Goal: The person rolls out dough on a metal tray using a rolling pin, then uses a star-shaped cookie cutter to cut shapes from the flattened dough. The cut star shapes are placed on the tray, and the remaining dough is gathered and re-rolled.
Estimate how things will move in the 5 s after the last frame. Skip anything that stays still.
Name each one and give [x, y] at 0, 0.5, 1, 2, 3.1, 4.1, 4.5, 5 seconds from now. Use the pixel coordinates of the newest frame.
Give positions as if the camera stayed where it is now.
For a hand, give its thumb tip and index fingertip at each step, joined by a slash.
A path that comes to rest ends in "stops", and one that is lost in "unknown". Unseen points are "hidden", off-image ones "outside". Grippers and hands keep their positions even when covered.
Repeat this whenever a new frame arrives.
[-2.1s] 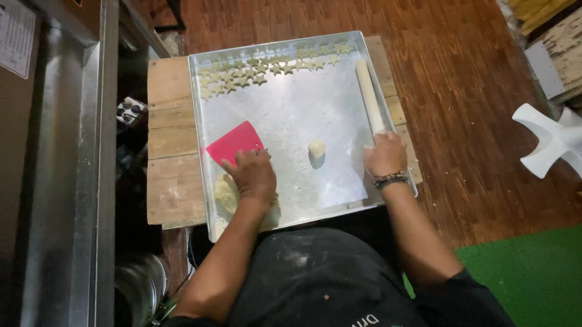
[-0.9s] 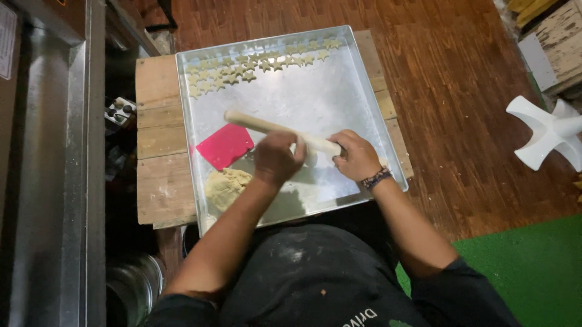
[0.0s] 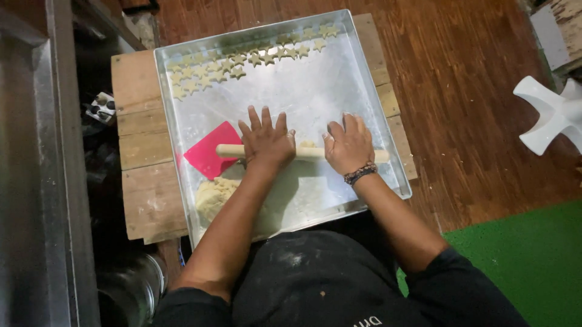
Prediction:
wooden rolling pin: [303, 153] [304, 144] [305, 138] [302, 158] [301, 165] [302, 140] [302, 134] [301, 129]
left hand: [292, 131]/[282, 118] [292, 116]/[282, 103] [293, 105]/[284, 94] [291, 143]/[284, 127] [291, 154]/[285, 136] [290, 110]/[283, 95] [289, 98]/[281, 85] [287, 90]/[279, 78]
right hand: [325, 133]/[332, 125] [322, 122]/[333, 110] [325, 111]/[335, 103] [322, 146]/[333, 132] [321, 164]/[334, 143] [325, 111]/[337, 100] [326, 101]/[338, 93] [327, 94]/[338, 87]

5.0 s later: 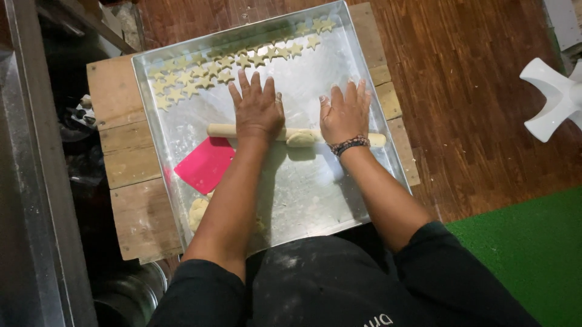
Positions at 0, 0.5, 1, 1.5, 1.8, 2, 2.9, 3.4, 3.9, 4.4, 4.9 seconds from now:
wooden rolling pin: [296, 135] [297, 140] [295, 148] [296, 143] [294, 147] [295, 149] [292, 153] [292, 154] [293, 151] [291, 163] [291, 159]
small piece of dough: [301, 139] [302, 145] [300, 151] [300, 146] [299, 151] [300, 152] [297, 153] [298, 154] [297, 151] [297, 161] [297, 157]
left hand: [279, 95]/[270, 80] [282, 109]/[275, 94] [285, 124]/[278, 103] [283, 116]/[274, 96] [287, 125]/[276, 105] [287, 129]/[276, 109] [282, 135]/[277, 118] [281, 138]/[276, 119] [280, 135]/[275, 114] [279, 151]/[274, 131] [278, 144]/[274, 124]
right hand: [323, 97]/[335, 88] [319, 110]/[332, 97] [318, 130]/[331, 115] [316, 117]/[329, 103] [304, 137]/[322, 112] [302, 137]/[328, 110] [303, 138]/[324, 118] [305, 139]/[325, 120] [307, 132]/[324, 115] [311, 149]/[326, 131] [311, 144]/[324, 125]

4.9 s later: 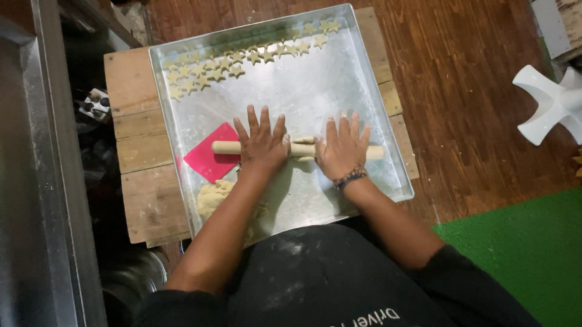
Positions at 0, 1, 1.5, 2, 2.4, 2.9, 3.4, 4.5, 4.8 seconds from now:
wooden rolling pin: [298, 150] [298, 153] [298, 157] [297, 156] [296, 158] [297, 166] [297, 168] [296, 166] [296, 173]
left hand: [286, 135]/[282, 117] [289, 139]/[281, 121] [292, 147]/[281, 126] [291, 143]/[279, 124] [291, 148]/[281, 129] [288, 165]/[282, 143] [290, 169]/[282, 149] [295, 155]/[285, 133] [293, 164]/[284, 142]
right hand: [317, 135]/[330, 119] [316, 143]/[331, 125] [317, 151]/[329, 129] [317, 147]/[328, 128] [316, 150]/[329, 130] [315, 171]/[326, 150] [311, 179]/[326, 153] [317, 173]/[324, 146] [309, 184]/[322, 157]

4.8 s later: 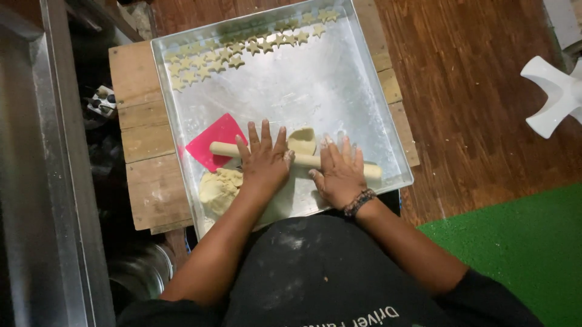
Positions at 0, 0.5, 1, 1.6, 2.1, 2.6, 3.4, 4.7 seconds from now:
wooden rolling pin: [296, 160] [295, 155] [298, 147] [296, 145] [298, 145] [296, 147] [297, 154] [295, 149]
left hand: [292, 150]/[283, 130] [294, 146]/[284, 125] [293, 126]/[283, 108] [263, 164]/[245, 161] [211, 151]/[202, 152] [271, 123]/[261, 109] [288, 139]/[280, 119] [287, 128]/[279, 106]
right hand: [308, 171]/[322, 145] [317, 160]/[324, 135] [312, 132]/[324, 115] [310, 126]/[323, 114] [311, 125]/[324, 113] [313, 132]/[325, 117] [316, 151]/[326, 128] [315, 126]/[324, 108]

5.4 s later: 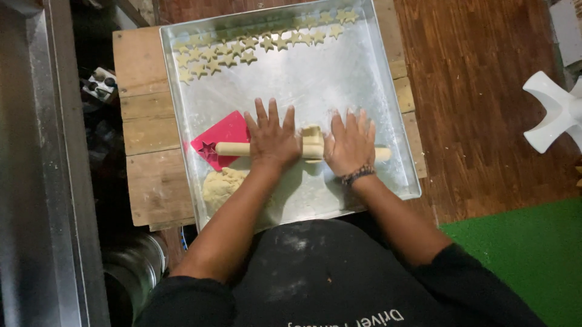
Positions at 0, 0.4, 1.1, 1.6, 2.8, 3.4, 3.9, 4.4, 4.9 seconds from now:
wooden rolling pin: [304, 151] [304, 146] [303, 163] [303, 169] [303, 146] [303, 149] [302, 137] stops
left hand: [302, 131]/[290, 109] [307, 119]/[290, 100] [305, 148]/[291, 130] [305, 164]/[293, 141] [300, 118]/[286, 101] [301, 127]/[286, 110] [295, 103]/[280, 88] [296, 109]/[281, 95] [299, 120]/[280, 106]
right hand: [325, 132]/[335, 113] [325, 121]/[336, 102] [324, 152]/[336, 132] [323, 170]/[338, 148] [324, 118]/[336, 101] [321, 126]/[334, 110] [320, 102]/[335, 88] [320, 110]/[333, 94] [319, 119]/[332, 103]

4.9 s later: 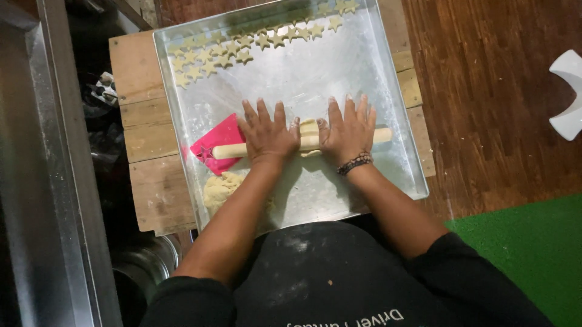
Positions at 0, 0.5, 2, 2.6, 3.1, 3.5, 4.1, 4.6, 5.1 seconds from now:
wooden rolling pin: [302, 143] [300, 131] [300, 123] [299, 113] [299, 120] [300, 129] [299, 142] [299, 157] [299, 167]
left hand: [298, 120]/[279, 106] [285, 93]/[271, 82] [285, 85]/[269, 77] [280, 68]/[271, 65] [281, 81]/[271, 75] [290, 102]/[276, 92] [294, 131]/[281, 112] [296, 159]/[282, 133] [295, 148]/[277, 131]
right hand: [318, 119]/[332, 101] [317, 95]/[334, 80] [314, 84]/[334, 67] [317, 62]/[335, 51] [321, 79]/[334, 63] [324, 101]/[336, 81] [323, 126]/[334, 109] [323, 158]/[333, 134] [330, 179]/[331, 156]

